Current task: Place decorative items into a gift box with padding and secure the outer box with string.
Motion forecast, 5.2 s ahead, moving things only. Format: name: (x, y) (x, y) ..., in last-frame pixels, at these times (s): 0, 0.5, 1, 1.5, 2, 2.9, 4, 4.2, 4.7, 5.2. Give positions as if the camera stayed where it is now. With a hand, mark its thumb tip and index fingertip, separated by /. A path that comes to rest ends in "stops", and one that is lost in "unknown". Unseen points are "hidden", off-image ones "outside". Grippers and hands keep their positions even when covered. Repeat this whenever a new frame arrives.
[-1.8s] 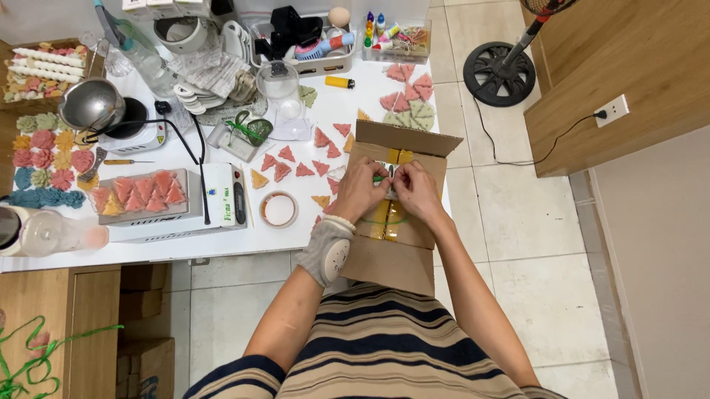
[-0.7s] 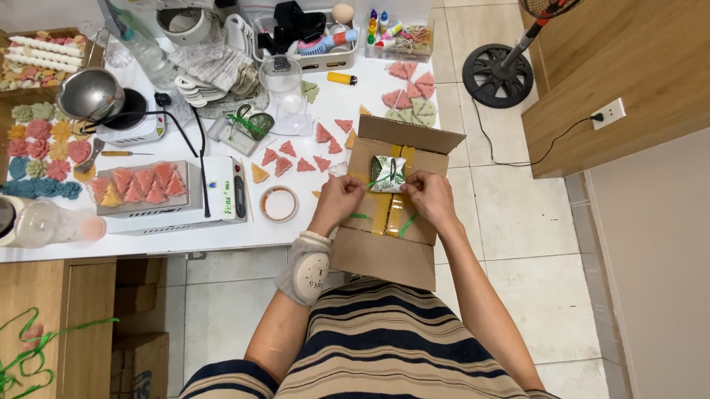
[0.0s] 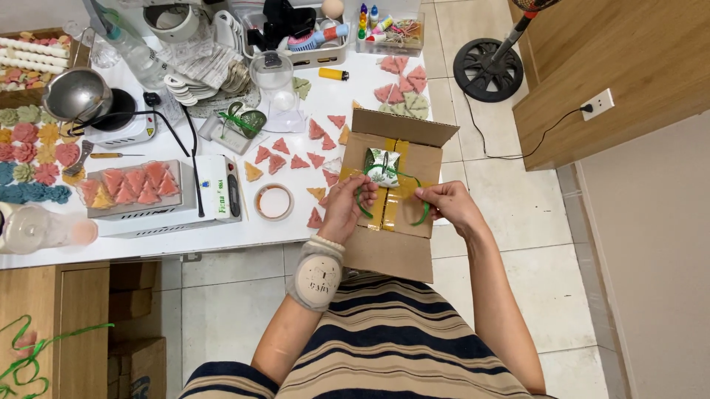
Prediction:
green ribbon: (387, 175) (382, 203) (388, 189) (394, 192) (393, 195) (387, 188) (389, 181) (388, 179) (390, 179) (395, 179)
left hand: (362, 178)/(368, 181) (369, 183)/(373, 180) (371, 199)/(374, 191) (388, 198)/(401, 225) (380, 196)/(378, 202) (370, 191)/(360, 168) (377, 190)/(375, 188) (377, 190)/(374, 188) (373, 197)/(367, 195) (394, 188)/(395, 180)
right hand: (419, 194)/(419, 199) (388, 215)/(380, 218) (392, 201)/(388, 200) (398, 191)/(396, 193) (408, 203)/(407, 191) (400, 196)/(408, 179) (398, 188)/(405, 179) (402, 184)/(404, 180) (409, 180)/(410, 179) (409, 182)/(411, 179)

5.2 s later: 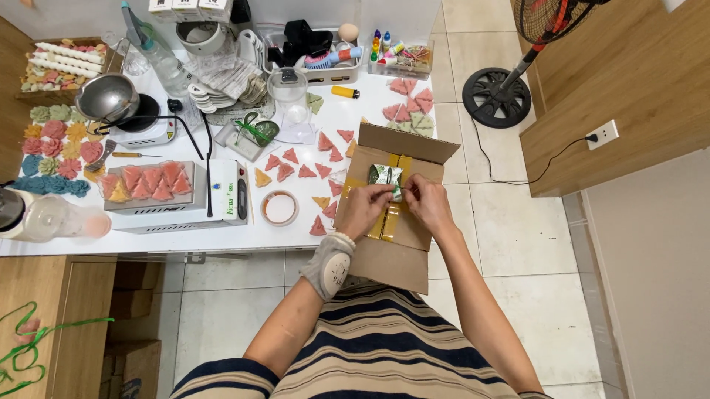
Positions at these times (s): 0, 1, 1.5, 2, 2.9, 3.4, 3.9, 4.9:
green ribbon: (393, 188) (391, 191) (388, 190) (384, 191) (381, 191) (379, 197) (380, 195) (376, 189)
left hand: (391, 196)/(393, 189) (388, 194)/(390, 192) (386, 194)/(389, 192) (380, 190)/(380, 190) (376, 193)/(370, 195) (365, 201)/(361, 197) (365, 198)/(360, 186) (372, 209)/(366, 211)
right hand: (406, 191)/(408, 189) (399, 188)/(396, 178) (393, 190)/(391, 185) (391, 197)/(390, 190) (389, 197)/(385, 191) (397, 191)/(401, 194) (397, 187)/(400, 180) (375, 188)/(384, 179)

